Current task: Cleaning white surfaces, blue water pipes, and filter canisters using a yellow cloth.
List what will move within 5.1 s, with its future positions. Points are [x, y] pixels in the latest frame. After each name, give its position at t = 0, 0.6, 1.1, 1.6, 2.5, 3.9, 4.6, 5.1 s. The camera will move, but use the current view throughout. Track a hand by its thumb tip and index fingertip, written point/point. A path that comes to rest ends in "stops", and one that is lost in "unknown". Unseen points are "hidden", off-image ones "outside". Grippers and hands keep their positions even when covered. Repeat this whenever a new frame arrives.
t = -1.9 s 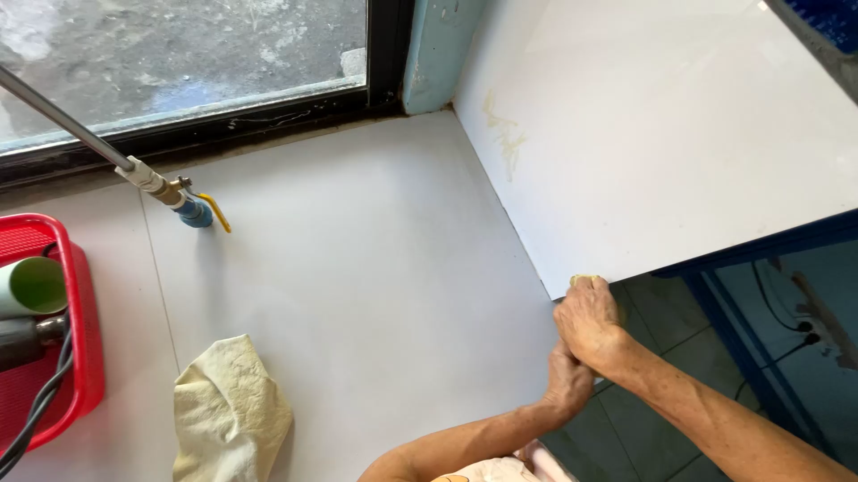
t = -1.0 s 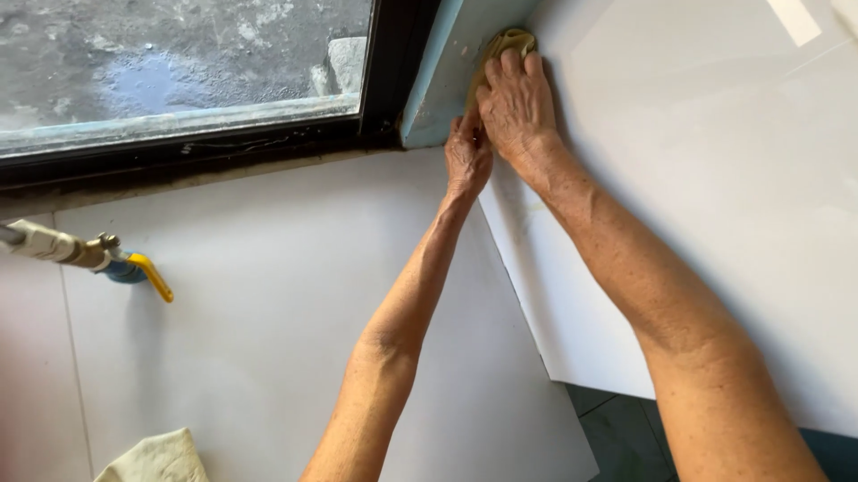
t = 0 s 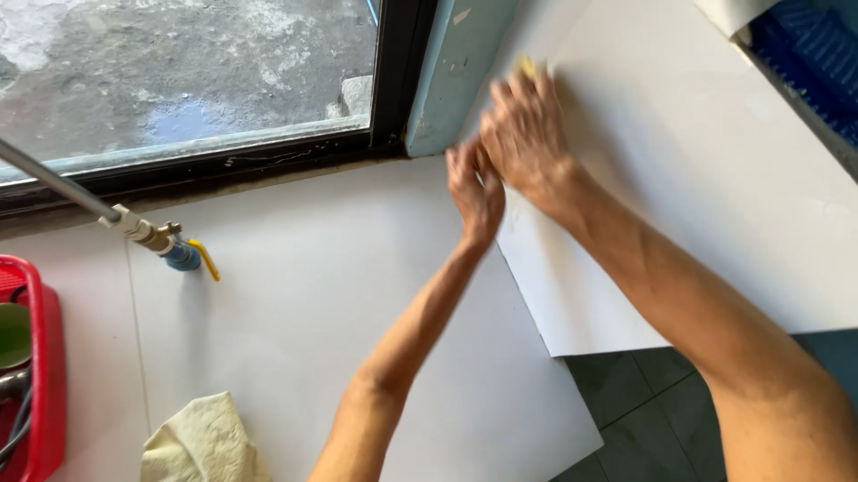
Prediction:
yellow cloth: [526, 72] [540, 66] [666, 245] [632, 294] [556, 7] [593, 387] [519, 361] outside
left hand: [484, 155]/[484, 133] [536, 141]/[539, 120] [630, 332]/[648, 297] [577, 344]/[586, 319] [587, 62]/[574, 34] [549, 398]/[585, 394] [486, 391]/[505, 358] outside
right hand: [490, 130]/[503, 123] [545, 113]/[560, 101] [663, 294]/[675, 279] [605, 328]/[616, 323] [597, 68]/[616, 44] [608, 421]/[601, 400] [533, 384]/[527, 359] outside

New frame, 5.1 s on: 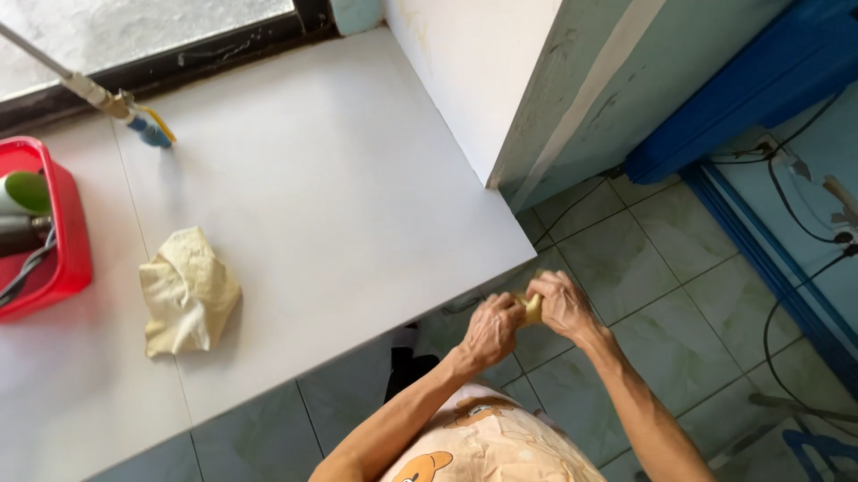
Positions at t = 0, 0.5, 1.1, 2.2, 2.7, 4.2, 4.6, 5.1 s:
yellow cloth: [531, 309] [497, 186] [495, 220] [436, 228] [433, 211] [397, 235] [390, 241] [359, 154]
left hand: [511, 322]/[521, 316] [476, 215]/[491, 188] [499, 244]/[505, 230] [428, 290]/[424, 255] [406, 191]/[401, 183] [374, 229]/[354, 198] [361, 227]/[361, 222] [342, 207]/[347, 173]
right hand: [546, 289]/[531, 287] [516, 210]/[501, 195] [512, 235]/[513, 231] [448, 273]/[443, 256] [437, 176]/[434, 185] [416, 221]/[403, 202] [404, 226]/[401, 217] [384, 201]/[375, 178]

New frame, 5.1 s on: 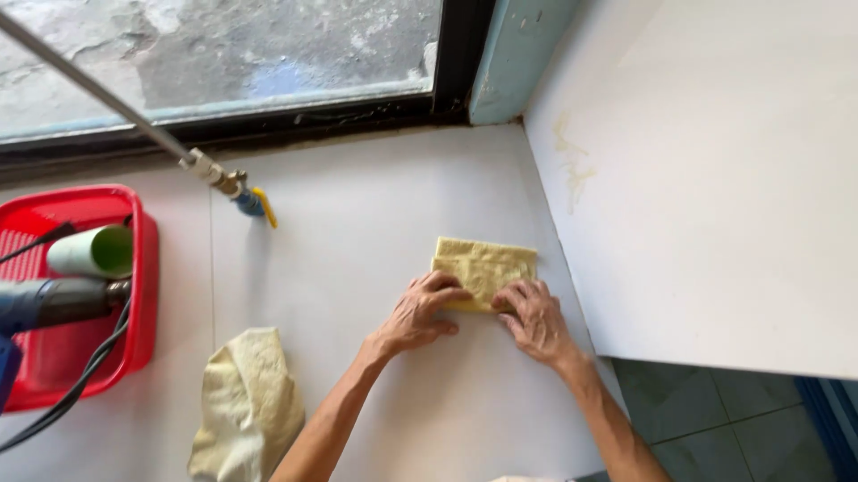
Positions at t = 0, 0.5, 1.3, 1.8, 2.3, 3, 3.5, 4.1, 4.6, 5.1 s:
yellow cloth: [484, 270] [458, 92] [482, 177] [479, 91] [474, 149] [432, 70] [445, 149] [528, 342] outside outside
left hand: [454, 333]/[470, 296] [438, 95]/[447, 79] [456, 217]/[472, 189] [463, 108]/[475, 83] [460, 189]/[474, 160] [410, 93]/[426, 64] [418, 194]/[439, 162] [504, 388]/[527, 372] outside [574, 477]/[610, 466]
right hand: [499, 330]/[493, 299] [485, 100]/[478, 89] [501, 194]/[488, 190] [505, 95]/[490, 77] [502, 169]/[493, 156] [471, 81]/[447, 60] [473, 168]/[458, 163] [550, 348]/[535, 343] outside outside

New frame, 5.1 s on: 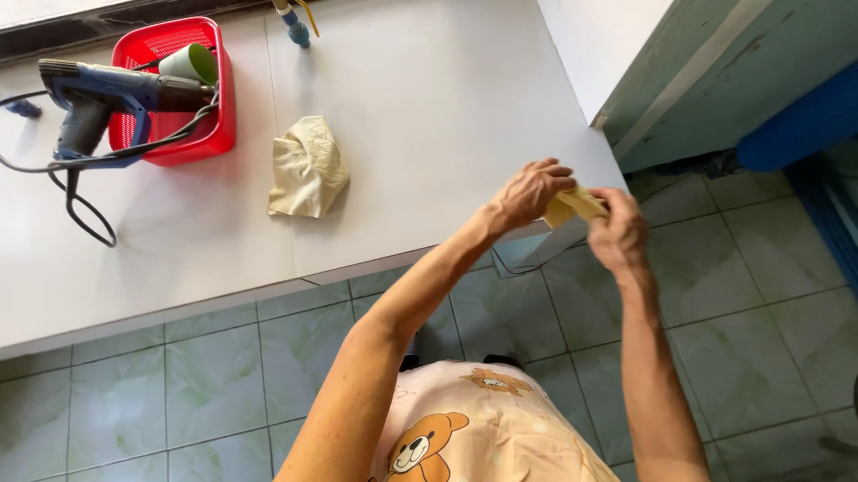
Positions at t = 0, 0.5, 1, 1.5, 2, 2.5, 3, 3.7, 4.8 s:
yellow cloth: [571, 205] [403, 257] [563, 261] [600, 226] [468, 283] [424, 273] [395, 211] [268, 311] [359, 240]
pale yellow cloth: [307, 167] [307, 167] [307, 167] [307, 167] [307, 167] [307, 167] [307, 167] [307, 167] [288, 209]
left hand: [550, 200]/[577, 183] [341, 257]/[375, 245] [558, 206]/[579, 207] [582, 265]/[587, 256] [401, 310]/[405, 305] [369, 234]/[378, 233] [306, 218]/[322, 193] [180, 255]/[209, 245] [154, 152]/[177, 154]
right hand: [603, 214]/[595, 194] [403, 271]/[397, 243] [566, 257]/[575, 244] [546, 257]/[562, 252] [397, 295]/[417, 288] [368, 270]/[386, 263] [343, 220]/[352, 195] [237, 305]/[234, 291] [170, 232]/[194, 202]

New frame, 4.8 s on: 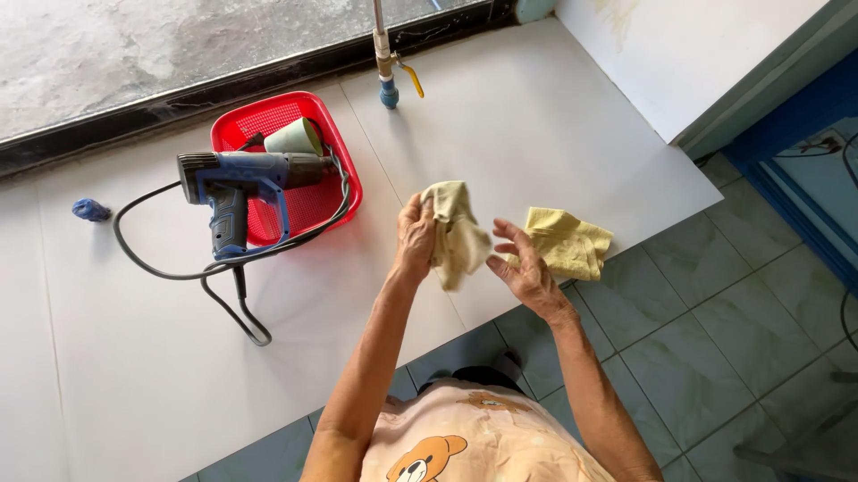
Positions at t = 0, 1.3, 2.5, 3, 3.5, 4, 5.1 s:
pale yellow cloth: [454, 233] [574, 289] [643, 116] [627, 176] [585, 184] [595, 175] [589, 103]
left hand: [431, 194]/[443, 192] [595, 270]/[600, 244] [668, 27]/[670, 19] [639, 152]/[630, 157] [567, 167]/[542, 160] [555, 164]/[556, 155] [551, 25]/[554, 16]
right hand: [489, 259]/[493, 228] [623, 277]/[608, 273] [815, 45]/[810, 40] [748, 179]/[735, 180] [702, 173]/[697, 162] [700, 175]/[701, 174] [736, 58]/[733, 56]

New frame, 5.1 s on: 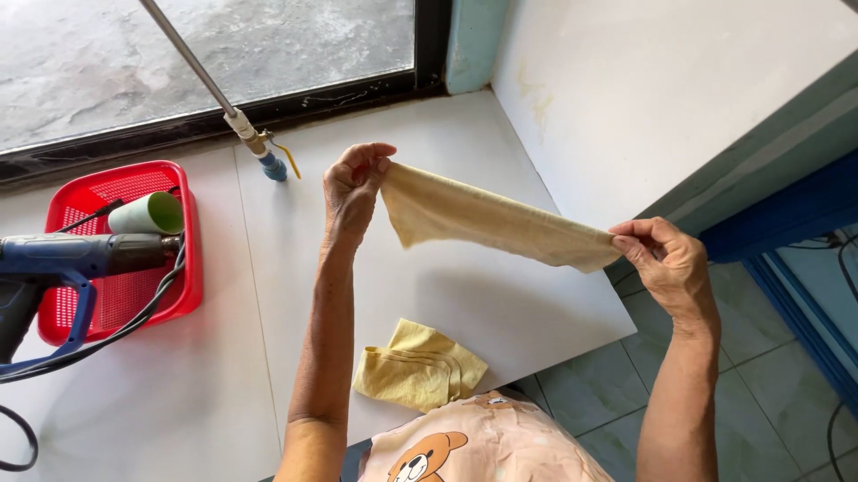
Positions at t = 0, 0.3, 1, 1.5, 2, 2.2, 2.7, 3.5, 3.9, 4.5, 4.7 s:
pale yellow cloth: [493, 221] [504, 237] [510, 249] [522, 227] [536, 225] [535, 227] [520, 275] [571, 327] [726, 415] outside outside
left hand: [387, 160]/[392, 150] [397, 194]/[406, 173] [512, 247]/[521, 227] [478, 225]/[526, 230] [504, 206]/[503, 190] [500, 229]/[478, 192] [490, 267]/[464, 235] [549, 334]/[542, 316] [734, 367]/[720, 342] outside outside
right hand: [615, 237]/[616, 230] [621, 221]/[619, 224] [529, 238]/[517, 225] [529, 255]/[517, 242] [581, 222]/[571, 202] [581, 246]/[565, 235] [566, 281]/[564, 253] [560, 347]/[553, 330] [739, 398]/[717, 377] outside outside

